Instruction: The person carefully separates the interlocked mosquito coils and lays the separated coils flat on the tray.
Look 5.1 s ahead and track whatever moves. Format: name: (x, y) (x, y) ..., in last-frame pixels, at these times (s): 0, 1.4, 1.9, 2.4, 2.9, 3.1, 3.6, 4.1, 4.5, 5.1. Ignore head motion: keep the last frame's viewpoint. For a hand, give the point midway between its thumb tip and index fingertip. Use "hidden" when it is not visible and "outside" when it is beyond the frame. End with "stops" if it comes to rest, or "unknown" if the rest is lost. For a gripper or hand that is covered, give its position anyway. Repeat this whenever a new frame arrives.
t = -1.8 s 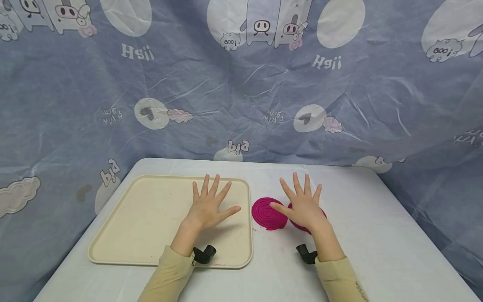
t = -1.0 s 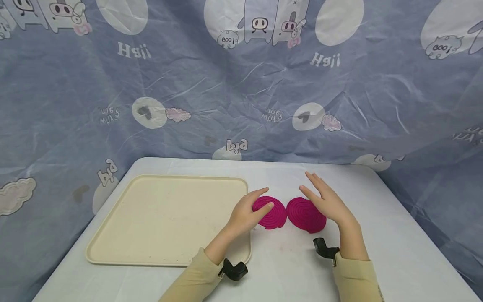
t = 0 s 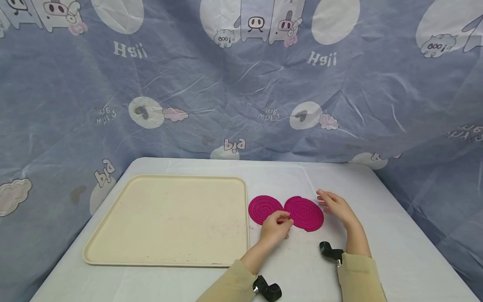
magenta spiral mosquito coil: (303, 213) (304, 213) (306, 210) (297, 198) (270, 189) (259, 186) (250, 186) stops
magenta spiral mosquito coil: (303, 213) (304, 213) (306, 210) (297, 198) (270, 189) (259, 186) (250, 186) (248, 182) (244, 187) (248, 186)
left hand: (298, 219) (299, 219) (301, 218) (289, 203) (255, 190) (244, 185) (235, 179) (235, 175) (245, 179) (250, 185)
right hand: (324, 193) (323, 202) (325, 197) (317, 184) (292, 176) (283, 174) (274, 182) (260, 182) (254, 182) (257, 185)

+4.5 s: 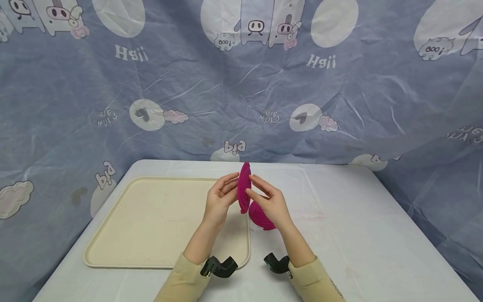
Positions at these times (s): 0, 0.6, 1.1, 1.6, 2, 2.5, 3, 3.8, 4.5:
left hand: (245, 181) (250, 186) (251, 188) (251, 188) (251, 187) (251, 186) (249, 186) (249, 186) (253, 189)

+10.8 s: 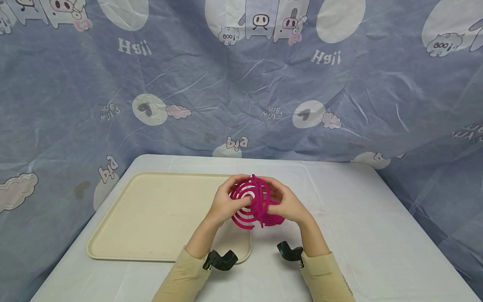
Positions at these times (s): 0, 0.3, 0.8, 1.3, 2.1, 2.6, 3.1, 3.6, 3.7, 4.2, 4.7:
magenta spiral mosquito coil: (249, 201) (250, 201) (250, 201) (253, 201) (253, 202) (251, 202) (247, 202) (238, 200) (238, 199) (237, 199) (236, 203)
left hand: (255, 188) (257, 187) (257, 187) (258, 187) (260, 188) (258, 187) (253, 188) (245, 185) (244, 185) (241, 185) (242, 191)
right hand: (262, 193) (263, 192) (263, 192) (264, 191) (263, 191) (265, 191) (268, 192) (270, 193) (271, 192) (279, 183) (282, 190)

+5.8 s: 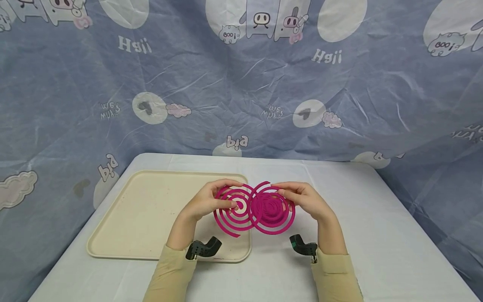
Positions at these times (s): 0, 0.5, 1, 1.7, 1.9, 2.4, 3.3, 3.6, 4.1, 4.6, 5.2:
magenta spiral mosquito coil: (236, 208) (237, 202) (237, 189) (238, 200) (237, 194) (237, 182) (237, 183) (238, 192) (234, 176) (236, 176) (240, 179)
magenta spiral mosquito coil: (272, 208) (272, 203) (273, 188) (273, 194) (272, 191) (271, 181) (267, 187) (268, 198) (267, 179) (268, 178) (272, 182)
left hand: (244, 195) (244, 189) (239, 176) (241, 184) (237, 177) (232, 174) (233, 172) (238, 179) (227, 168) (233, 171) (240, 173)
right hand: (282, 190) (283, 186) (289, 174) (285, 181) (285, 180) (288, 174) (285, 182) (285, 189) (288, 175) stops

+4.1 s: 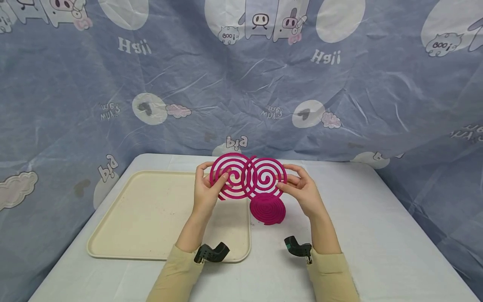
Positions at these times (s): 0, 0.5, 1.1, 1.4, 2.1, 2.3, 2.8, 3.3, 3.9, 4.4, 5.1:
magenta spiral mosquito coil: (233, 176) (235, 176) (239, 179) (240, 179) (240, 197) (239, 186) (237, 175) (239, 183) (236, 178) (242, 176) (244, 179)
magenta spiral mosquito coil: (266, 179) (267, 178) (271, 182) (271, 182) (273, 203) (274, 193) (272, 180) (271, 188) (271, 183) (271, 188) (272, 194)
left hand: (226, 168) (232, 171) (239, 173) (240, 174) (244, 187) (238, 179) (232, 169) (237, 173) (231, 170) (234, 170) (236, 171)
right hand: (286, 175) (287, 173) (285, 174) (285, 175) (282, 189) (285, 182) (288, 176) (287, 180) (290, 173) (288, 172) (286, 175)

